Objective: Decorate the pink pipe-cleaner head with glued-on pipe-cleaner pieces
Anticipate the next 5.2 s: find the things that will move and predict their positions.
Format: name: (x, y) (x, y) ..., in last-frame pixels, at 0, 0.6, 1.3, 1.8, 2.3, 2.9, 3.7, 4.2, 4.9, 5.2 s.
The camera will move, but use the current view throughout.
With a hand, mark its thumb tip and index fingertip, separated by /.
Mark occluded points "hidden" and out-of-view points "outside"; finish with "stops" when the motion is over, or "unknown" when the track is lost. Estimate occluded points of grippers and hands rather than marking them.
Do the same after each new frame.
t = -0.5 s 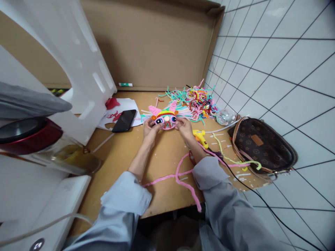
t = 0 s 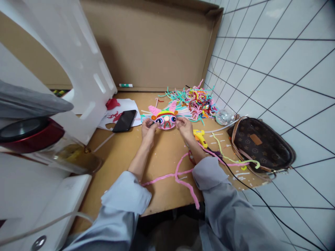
pink pipe-cleaner head: (166, 120) (166, 120) (169, 119) (173, 121) (174, 123) (174, 123) (174, 123) (169, 121) (166, 120) (166, 121)
left hand: (159, 122)/(150, 119) (152, 120)/(146, 119) (159, 105)/(159, 106) (175, 106)/(175, 105) (175, 104)/(175, 107) (175, 105)/(175, 108) (173, 106)/(174, 108) (160, 104)/(156, 95) (156, 125)/(150, 121) (161, 123)/(159, 123)
right hand: (175, 121)/(174, 119) (177, 121)/(174, 120) (179, 118)/(176, 118) (177, 102)/(175, 98) (176, 103)/(173, 105) (174, 106)/(175, 105) (176, 108)/(178, 105) (177, 108)/(176, 103) (178, 124)/(177, 119) (174, 130)/(173, 124)

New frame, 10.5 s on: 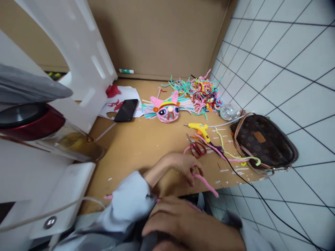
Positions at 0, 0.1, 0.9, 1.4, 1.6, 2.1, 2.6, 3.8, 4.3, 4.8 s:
curved pink pipe cleaner: (198, 176) (199, 169) (196, 144) (191, 138) (187, 142) (175, 141) (164, 141) (168, 158) stops
long straighter pink pipe cleaner: (158, 200) (158, 200) (159, 196) (180, 172) (195, 164) (182, 162) stops
left hand: (193, 188)/(202, 180) (197, 182)/(199, 178) (201, 161)/(197, 161) (199, 149)/(194, 152) (197, 146)/(191, 146) (182, 138)/(180, 135) (164, 125)/(163, 124) (167, 135)/(159, 130) (164, 118)/(157, 115) (166, 119)/(161, 117)

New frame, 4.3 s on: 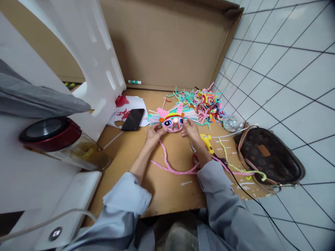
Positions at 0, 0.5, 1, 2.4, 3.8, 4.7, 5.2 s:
left hand: (169, 128)/(162, 125) (170, 129)/(165, 127) (171, 129)/(165, 126) (173, 131)/(165, 125) (163, 133)/(160, 131) (161, 132)/(158, 131) (160, 132)/(159, 129)
right hand: (182, 119)/(183, 118) (179, 122)/(178, 121) (179, 122)/(178, 120) (176, 129)/(177, 122) (177, 129)/(179, 119) (183, 125)/(187, 116) (197, 131)/(193, 130)

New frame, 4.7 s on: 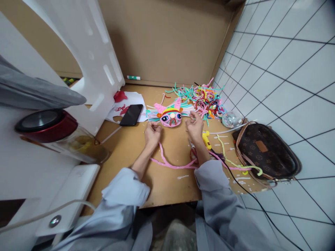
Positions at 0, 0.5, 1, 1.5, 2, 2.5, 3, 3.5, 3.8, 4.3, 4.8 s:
pale peach pipe cleaner: hidden hidden hidden hidden hidden (140, 108) (121, 98) (108, 97) (156, 83) (148, 151) (152, 159)
left hand: (160, 128)/(157, 127) (158, 128)/(157, 125) (143, 117)/(143, 113) (149, 113)/(153, 107) (150, 115)/(154, 107) (141, 112)/(131, 104) (128, 100)/(109, 86) (124, 99)/(88, 69) (145, 103)/(165, 93) (163, 122)/(168, 119) (171, 126)/(173, 122)
right hand: (182, 121)/(186, 113) (195, 127)/(191, 126) (175, 138)/(172, 140) (170, 143)/(168, 146) (171, 143)/(169, 146) (171, 142)/(168, 144) (171, 142)/(169, 146) (175, 139)/(170, 137) (153, 164)/(156, 156) (175, 139)/(169, 139) (177, 124)/(174, 127)

